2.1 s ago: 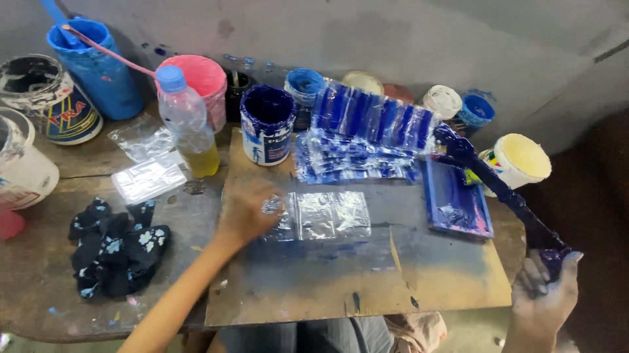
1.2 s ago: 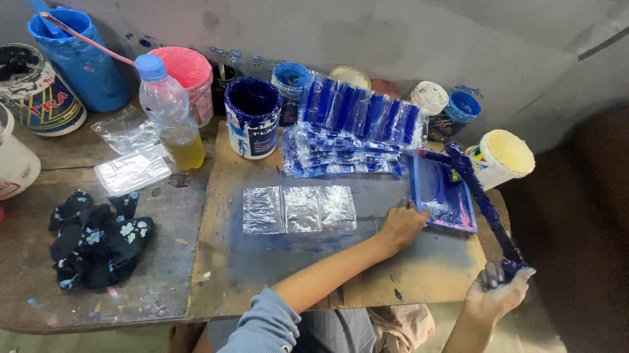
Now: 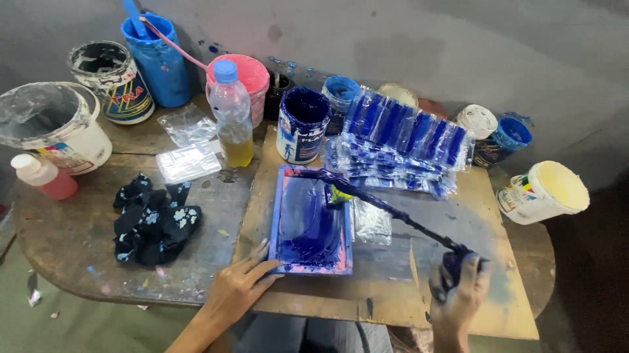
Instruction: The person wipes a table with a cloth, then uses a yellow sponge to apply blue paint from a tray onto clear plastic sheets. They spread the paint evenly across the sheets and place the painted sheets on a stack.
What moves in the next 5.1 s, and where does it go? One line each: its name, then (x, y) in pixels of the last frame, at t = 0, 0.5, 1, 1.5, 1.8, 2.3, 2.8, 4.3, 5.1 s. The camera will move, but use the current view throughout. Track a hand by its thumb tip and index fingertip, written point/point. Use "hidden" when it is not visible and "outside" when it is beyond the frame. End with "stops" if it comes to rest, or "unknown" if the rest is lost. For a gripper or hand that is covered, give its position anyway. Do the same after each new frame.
blue screen-printing frame tray: (312, 220) (298, 221) stops
long stick coated in dark blue paint: (395, 216) (378, 214) (362, 202) (352, 193) (348, 189) (348, 184) (363, 167) (375, 109) (339, 114)
left hand: (276, 277)/(279, 262) (265, 283)/(266, 268) (268, 285)/(270, 267) (268, 286)/(270, 268) (268, 287)/(271, 268) (243, 240)/(241, 212) (267, 166)/(260, 164) (268, 171)/(259, 169) (277, 175)/(261, 175)
right hand: (472, 256)/(462, 260) (435, 235)/(439, 233) (398, 220)/(413, 209) (375, 199)/(390, 190) (367, 189)/(384, 177) (364, 183)/(377, 168) (406, 141)/(407, 136) (441, 113)/(434, 109) (360, 130)/(368, 107)

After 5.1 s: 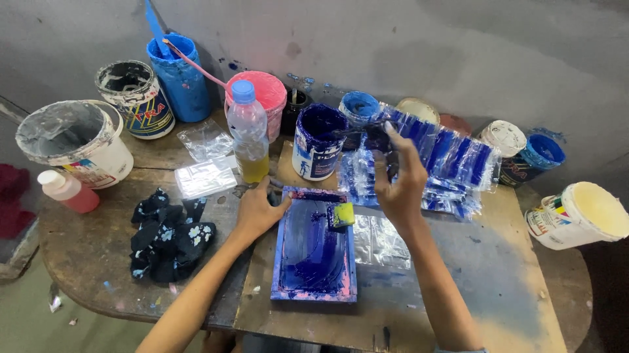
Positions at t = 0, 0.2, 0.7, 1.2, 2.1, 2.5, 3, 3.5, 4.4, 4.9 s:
blue screen-printing frame tray: (314, 243) (314, 243) (315, 243) (300, 243) (279, 239) (303, 249) (314, 247) (322, 246) stops
strip of three clear plastic sheets: (380, 241) (380, 241) (380, 241) (361, 238) (372, 239) (412, 241) (400, 241) stops
left hand: (291, 192)/(275, 191) (295, 194)/(273, 189) (292, 205)/(272, 209) (284, 208)/(265, 211) (266, 195)/(260, 185) (291, 206)/(280, 203) (297, 207)/(285, 200) (300, 206)/(283, 217) (303, 204)/(279, 202) (299, 201)/(294, 188)
right hand: (378, 150)/(387, 127) (387, 150)/(393, 119) (377, 218)/(383, 210) (367, 232)/(379, 215) (354, 249)/(350, 225) (360, 231)/(356, 210) (370, 227)/(360, 207) (373, 225)/(364, 205) (371, 220)/(364, 207) (342, 215)/(346, 196)

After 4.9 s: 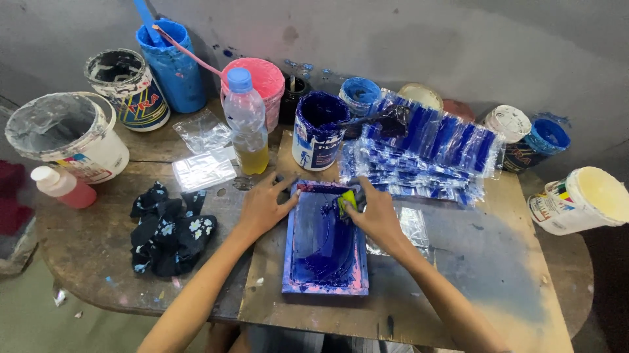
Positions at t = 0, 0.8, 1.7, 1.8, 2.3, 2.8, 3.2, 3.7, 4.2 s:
yellow sponge squeegee: (347, 201) (316, 198) (308, 253) (309, 257) (340, 223) (349, 203) (354, 199) stops
left hand: (299, 192)/(294, 179) (300, 194)/(299, 183) (299, 197)/(301, 178) (299, 197)/(301, 178) (297, 190)/(295, 174) (307, 196)/(277, 212) (304, 212)/(280, 213) (304, 201)/(287, 212) (301, 199)/(290, 196)
right hand: (343, 206)/(347, 187) (331, 202)/(327, 200) (332, 258)/(321, 249) (333, 266)/(320, 253) (349, 223)/(351, 204) (353, 200)/(361, 188) (365, 193)/(364, 193) (365, 206)/(367, 190) (364, 206)/(367, 190)

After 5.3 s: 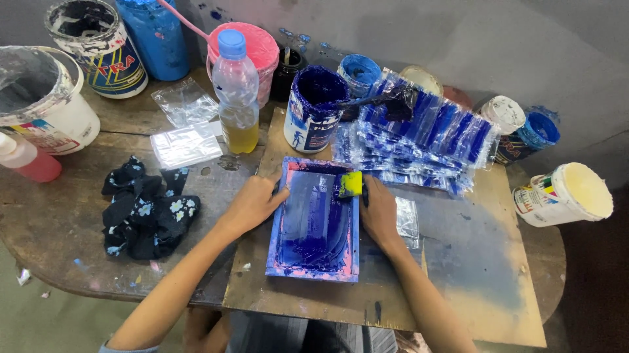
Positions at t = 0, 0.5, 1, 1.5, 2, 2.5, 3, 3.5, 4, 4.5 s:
blue screen-printing frame tray: (316, 219) (316, 218) (314, 217) (270, 203) (249, 198) (301, 209) (324, 218) (329, 221) stops
left hand: (294, 184)/(281, 176) (294, 185)/(282, 178) (294, 182)/(282, 181) (247, 173)/(242, 160) (216, 161)/(214, 143) (279, 181)/(273, 169) (298, 186)/(288, 180) (304, 186)/(292, 178) (304, 190)/(294, 174) (310, 191)/(289, 184)
right hand: (358, 191)/(359, 179) (357, 191)/(359, 180) (357, 193)/(360, 178) (363, 189)/(358, 175) (340, 211)/(335, 198) (373, 184)/(353, 178) (375, 179)/(362, 176) (375, 180)/(365, 181) (374, 181)/(366, 184) (360, 189)/(368, 177)

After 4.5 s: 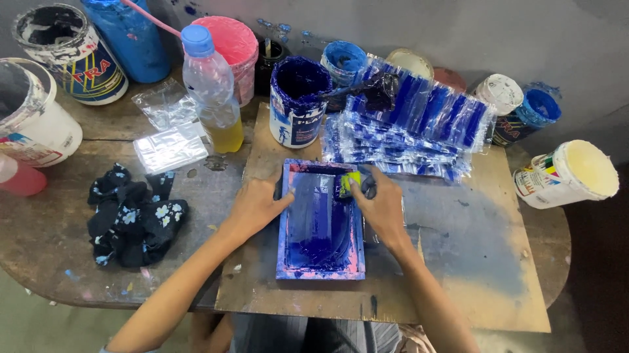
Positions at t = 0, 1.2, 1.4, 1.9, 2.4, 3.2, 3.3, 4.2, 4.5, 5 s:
yellow sponge squeegee: (350, 182) (322, 179) (320, 186) (317, 228) (331, 211) (327, 193) (327, 201) (326, 176) (318, 179) (312, 240)
left hand: (299, 187)/(279, 181) (297, 187)/(285, 166) (299, 187)/(283, 166) (297, 188)/(286, 167) (295, 189)/(281, 172) stops
right hand: (350, 183)/(359, 169) (332, 182)/(327, 180) (333, 194)/(325, 189) (334, 236)/(325, 232) (339, 225)/(337, 216) (336, 203)/(334, 201) (337, 212)/(335, 208) (331, 183)/(332, 179) (326, 186)/(324, 182) (327, 247)/(321, 244)

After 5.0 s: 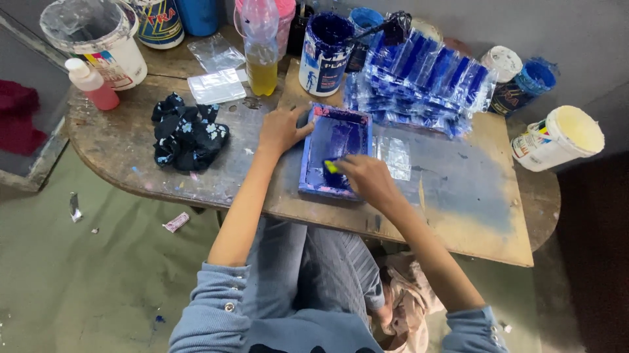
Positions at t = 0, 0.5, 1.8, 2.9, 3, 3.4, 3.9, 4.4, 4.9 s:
yellow sponge squeegee: (331, 167) (364, 138) stops
left hand: (319, 122)/(307, 108) (317, 116)/(307, 102) (321, 121)/(308, 126) (323, 117)/(312, 107) stops
right hand: (343, 170)/(338, 169) (366, 139)/(369, 131) (373, 141)/(383, 129) stops

